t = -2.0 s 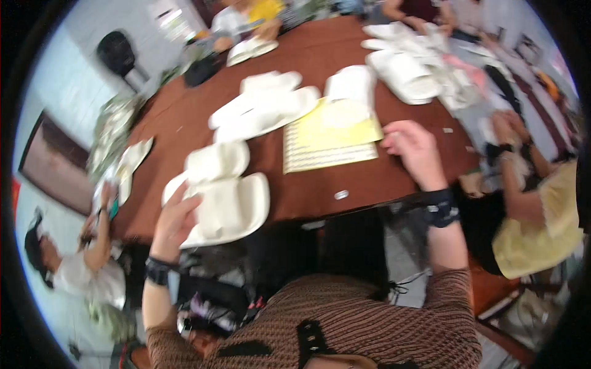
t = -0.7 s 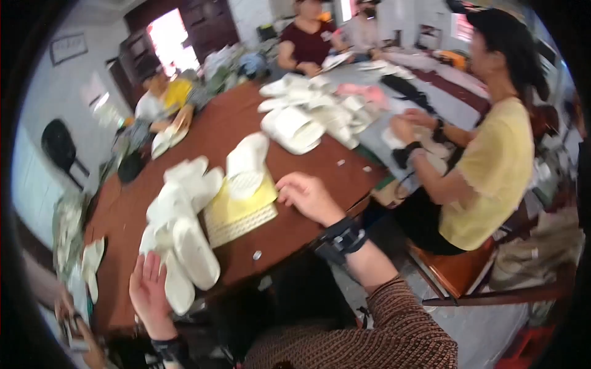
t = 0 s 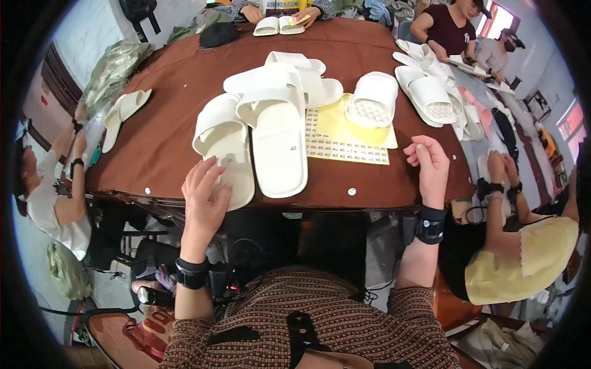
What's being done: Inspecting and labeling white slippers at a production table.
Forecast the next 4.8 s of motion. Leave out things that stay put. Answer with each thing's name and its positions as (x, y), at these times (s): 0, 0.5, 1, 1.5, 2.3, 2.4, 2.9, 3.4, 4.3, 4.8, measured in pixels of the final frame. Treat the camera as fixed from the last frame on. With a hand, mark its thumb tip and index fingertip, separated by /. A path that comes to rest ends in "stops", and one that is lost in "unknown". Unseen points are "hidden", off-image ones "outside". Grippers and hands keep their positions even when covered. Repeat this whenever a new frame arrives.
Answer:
left hand: (222, 189)/(220, 168) (234, 216)/(234, 196) (205, 273)/(210, 256) (207, 281)/(211, 265) (198, 271)/(201, 256) (197, 269)/(199, 255) (190, 244)/(192, 230) (181, 214)/(183, 197) (276, 188)/(280, 163) (270, 178)/(280, 156)
right hand: (418, 145)/(412, 139) (420, 151)/(414, 145) (429, 138)/(422, 133) (428, 137)/(422, 132) (432, 139)/(426, 130) (430, 139)/(424, 130) (421, 141)/(415, 134) (418, 142)/(412, 135) (304, 156)/(301, 138) (305, 151)/(304, 135)

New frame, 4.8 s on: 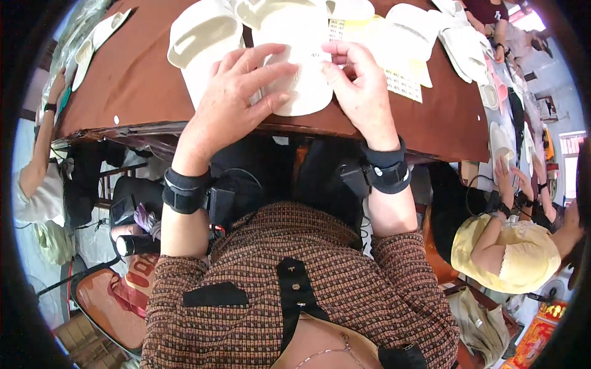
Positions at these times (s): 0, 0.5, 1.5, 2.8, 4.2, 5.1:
right hand: (323, 67)/(324, 48) (326, 68)/(327, 50) (337, 68)/(339, 50) (288, 145)/(292, 142) (282, 145)/(283, 140) (276, 156)/(269, 150)

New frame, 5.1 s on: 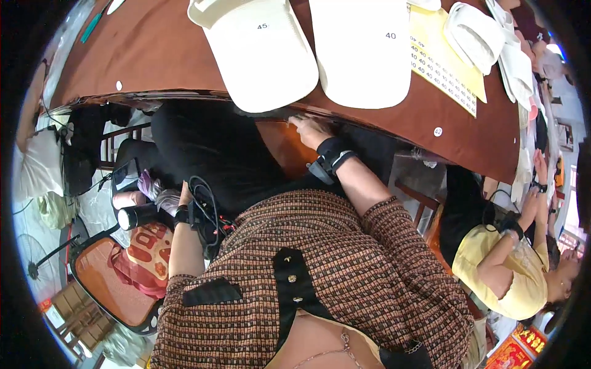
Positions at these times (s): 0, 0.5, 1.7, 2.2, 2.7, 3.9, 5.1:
left hand: (183, 176)/(198, 181) (184, 170)/(198, 173) (202, 157)/(211, 157) (215, 167)/(214, 146) (226, 168)/(227, 140) (220, 147)/(225, 140) (195, 134)/(202, 136)
right hand: (298, 128)/(291, 121) (298, 127)/(293, 121) (292, 122)/(292, 128) (296, 125)/(298, 125) (301, 126)/(302, 127) (312, 118)/(310, 109) (336, 149)/(334, 140)

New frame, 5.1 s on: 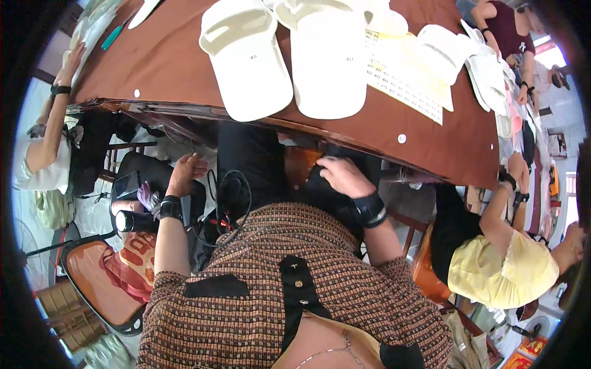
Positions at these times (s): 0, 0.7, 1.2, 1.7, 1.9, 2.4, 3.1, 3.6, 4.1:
white slipper, size 40: (327, 51) (327, 51) (318, 46) (307, 50) stops
left hand: (195, 153)/(202, 156) (174, 113)/(179, 105) (269, 93)/(277, 67) (284, 85)/(293, 55) (286, 80)/(295, 51) (268, 76)/(280, 50) (257, 58)/(266, 38) (250, 58)/(258, 36) (282, 78)/(288, 53)
right hand: (322, 172)/(320, 164) (387, 102)/(382, 70) (346, 80)/(343, 43) (339, 76)/(335, 51) (345, 56)/(335, 45) (316, 59)/(306, 51) (286, 52)/(279, 41) (295, 56)/(285, 49) (335, 63)/(319, 51)

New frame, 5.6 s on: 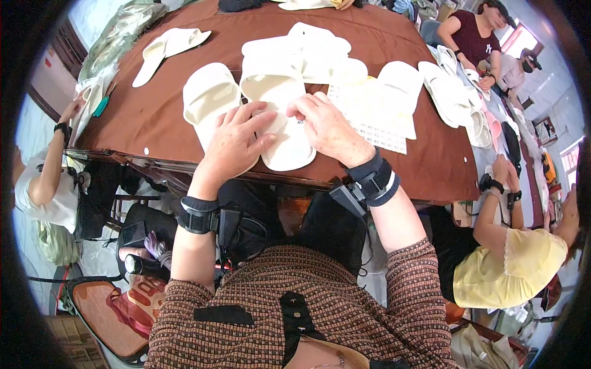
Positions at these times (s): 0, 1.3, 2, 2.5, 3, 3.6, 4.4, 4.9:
small round size 40 sticker: (300, 121) (300, 121) hidden hidden hidden (289, 118) (274, 117) (282, 106)
right hand: (305, 119)/(294, 115) (305, 116)/(296, 108) (296, 120)/(290, 111) (296, 120)/(289, 111) (298, 117)/(292, 109) (296, 109)/(287, 103) (282, 110)/(269, 108) (291, 106)/(279, 101)

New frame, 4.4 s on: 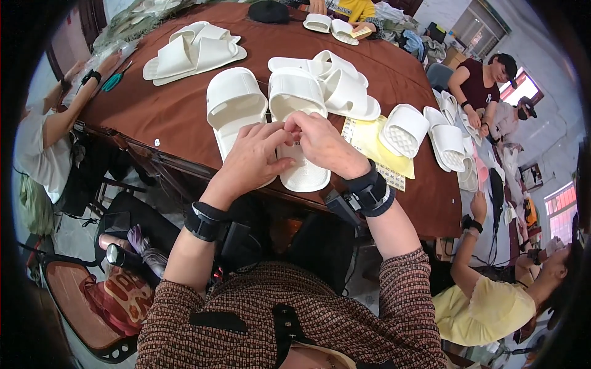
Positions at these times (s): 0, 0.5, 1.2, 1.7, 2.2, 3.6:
small round size 40 sticker: (296, 140) (306, 131) hidden hidden (294, 142) hidden
left hand: (288, 163)/(288, 142) (286, 163)/(294, 145) (286, 161)/(286, 134) (284, 161)/(285, 134) (285, 162)/(283, 133) (276, 162)/(283, 137)
right hand: (302, 134)/(290, 129) (311, 132)/(301, 125) (300, 158)/(297, 151) (305, 156)/(296, 144) (317, 153)/(305, 142) (289, 161)/(288, 151)

